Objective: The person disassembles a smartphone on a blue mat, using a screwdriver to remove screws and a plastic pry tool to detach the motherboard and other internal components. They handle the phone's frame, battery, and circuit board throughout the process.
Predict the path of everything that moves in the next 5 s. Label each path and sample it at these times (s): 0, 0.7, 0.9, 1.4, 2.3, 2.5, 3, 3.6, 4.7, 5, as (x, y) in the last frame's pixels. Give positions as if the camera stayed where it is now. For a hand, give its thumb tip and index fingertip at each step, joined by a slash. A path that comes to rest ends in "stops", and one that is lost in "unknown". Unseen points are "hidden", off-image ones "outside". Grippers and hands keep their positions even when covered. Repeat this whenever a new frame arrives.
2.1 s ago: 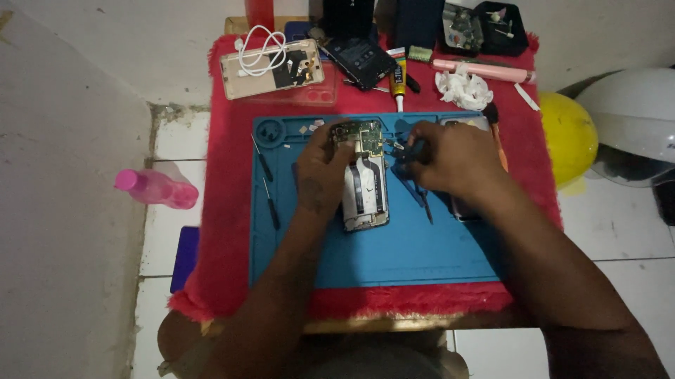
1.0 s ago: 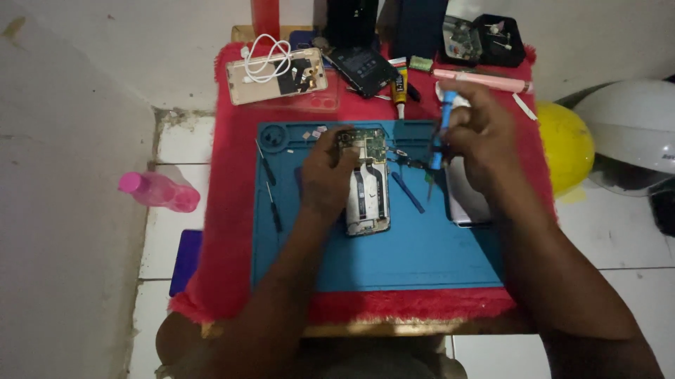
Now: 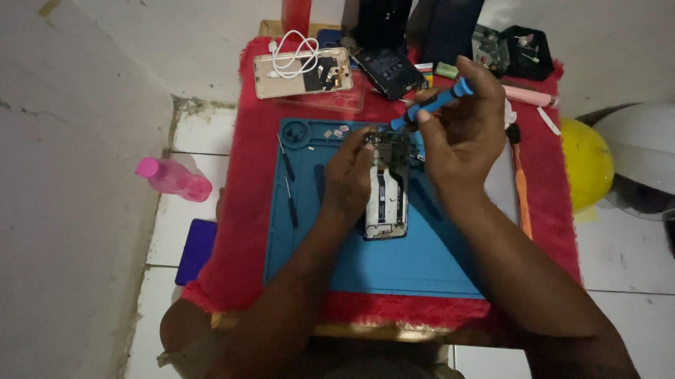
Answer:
blue precision screwdriver: (419, 112) (412, 115) (410, 120) (400, 127) (397, 128) (395, 132) (393, 132) (387, 137) (396, 140) (403, 134)
left hand: (368, 146)/(384, 138) (371, 146)/(382, 142) (377, 145)/(377, 126) (370, 148)/(380, 128) (367, 147)/(380, 131) (369, 146)/(383, 133) (370, 148)/(382, 132) (373, 150)/(378, 133) (365, 147)/(374, 128) (375, 148)/(381, 128)
right hand: (420, 109)/(462, 63) (414, 114)/(449, 74) (412, 121)/(443, 80) (411, 124)/(425, 88) (402, 130)/(433, 83) (395, 132)/(398, 97) (400, 132)/(421, 89) (396, 144)/(410, 98) (393, 146)/(401, 99) (403, 135)/(415, 81)

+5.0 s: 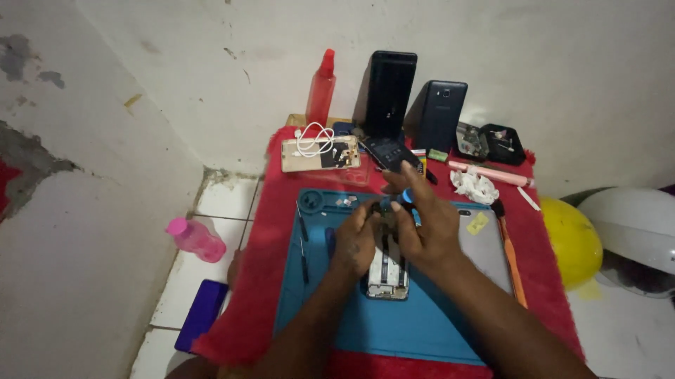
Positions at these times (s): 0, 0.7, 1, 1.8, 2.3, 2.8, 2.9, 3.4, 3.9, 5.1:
blue precision screwdriver: (397, 201) (394, 200) (392, 201) (432, 182) (424, 183) (417, 188) (416, 188) (413, 187) (411, 188) (392, 200)
left hand: (377, 214)/(381, 198) (374, 213)/(380, 199) (371, 214)/(374, 196) (385, 228)/(387, 216) (389, 231)/(385, 210) (388, 225)/(385, 220) (386, 227)/(385, 214) (390, 227)/(385, 210) (386, 225)/(383, 206) (381, 223)/(384, 188)
right hand: (397, 202)/(404, 164) (394, 203)/(406, 162) (390, 201)/(390, 172) (441, 168)/(481, 126) (429, 170)/(454, 136) (421, 178)/(443, 142) (422, 178)/(442, 144) (418, 179)/(438, 146) (415, 181)/(435, 148) (398, 201)/(400, 165)

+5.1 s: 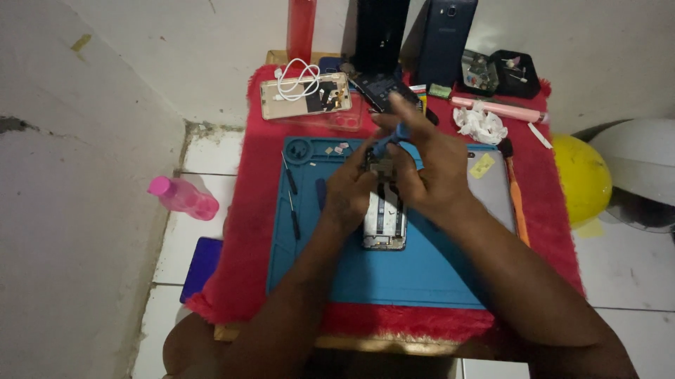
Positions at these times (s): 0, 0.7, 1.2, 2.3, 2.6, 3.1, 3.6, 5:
blue precision screwdriver: (387, 142) (385, 152) (390, 146) (426, 129) (448, 122) (445, 144) (435, 152) (439, 177)
left hand: (376, 171)/(379, 130) (375, 172)/(378, 135) (374, 171)/(375, 134) (376, 163)/(373, 141) (371, 172)/(370, 142) (376, 171)/(373, 137) (375, 169)/(375, 138) (367, 168)/(367, 135)
right hand: (395, 143)/(396, 98) (393, 146)/(381, 117) (388, 145)/(386, 109) (410, 126)/(459, 75) (434, 124)/(447, 73) (437, 152)/(436, 124) (427, 161)/(418, 135) (439, 153)/(426, 138)

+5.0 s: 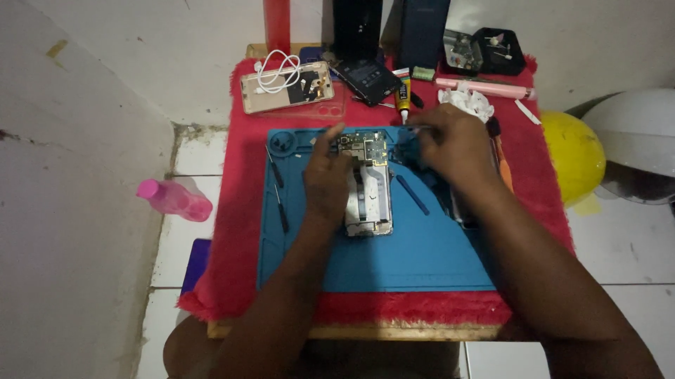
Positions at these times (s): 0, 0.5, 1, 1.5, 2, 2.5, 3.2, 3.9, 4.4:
blue precision screwdriver: (421, 160) (430, 171) (430, 171) (430, 171) hidden hidden hidden hidden hidden
silver metal tweezers: (383, 104) (383, 104) (383, 104) (383, 104) (383, 104) hidden hidden (379, 104) (374, 130)
left hand: (349, 157)/(347, 122) (344, 155)/(342, 121) (341, 154)/(345, 118) (342, 151)/(351, 127) (350, 155)/(354, 121) (347, 157)/(352, 123) (349, 158)/(354, 128) (350, 162)/(353, 129) (353, 154)/(361, 133)
right hand: (422, 136)/(408, 122) (426, 127)/(412, 131) (416, 138)/(409, 136) (466, 93)/(452, 77) (413, 139)/(405, 130) (393, 111)/(390, 102) (391, 119)/(390, 107) (395, 113)/(400, 113) (392, 143)/(391, 140)

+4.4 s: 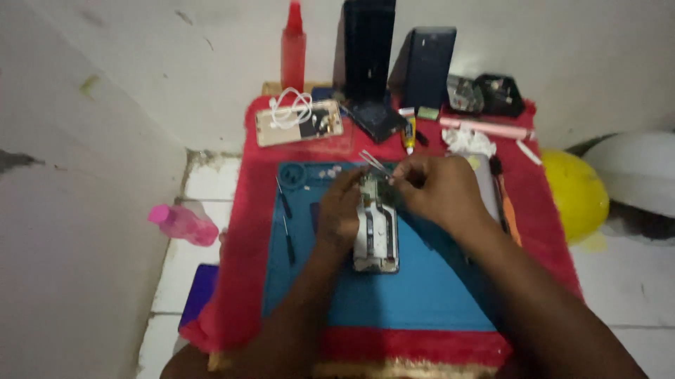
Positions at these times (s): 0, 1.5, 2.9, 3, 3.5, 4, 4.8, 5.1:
silver metal tweezers: (380, 166) (386, 165) (406, 150) (407, 150) (405, 150) (402, 149) stops
left hand: (359, 188)/(368, 168) (367, 182)/(375, 174) (369, 187)/(370, 175) stops
right hand: (397, 179)/(397, 176) (394, 157)/(395, 149) (410, 137)/(408, 128) (408, 141)/(408, 129) (400, 148)/(404, 130) (396, 149)/(401, 127) (392, 153)/(395, 131) (391, 154)/(395, 129)

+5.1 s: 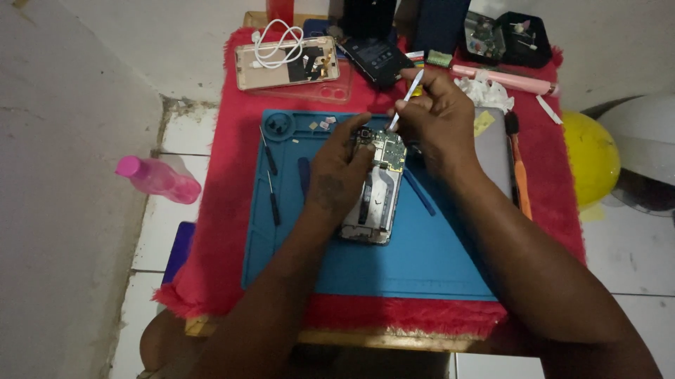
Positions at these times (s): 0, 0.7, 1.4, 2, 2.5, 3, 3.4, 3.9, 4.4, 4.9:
right hand: (396, 104)/(403, 73) (395, 105)/(400, 75) (395, 108)/(399, 67) (395, 107)/(399, 69) (401, 101)/(407, 71) (407, 98)/(414, 62) (405, 97)/(411, 65) (405, 99)/(412, 65) (410, 100)/(414, 68) (400, 103)/(404, 76)

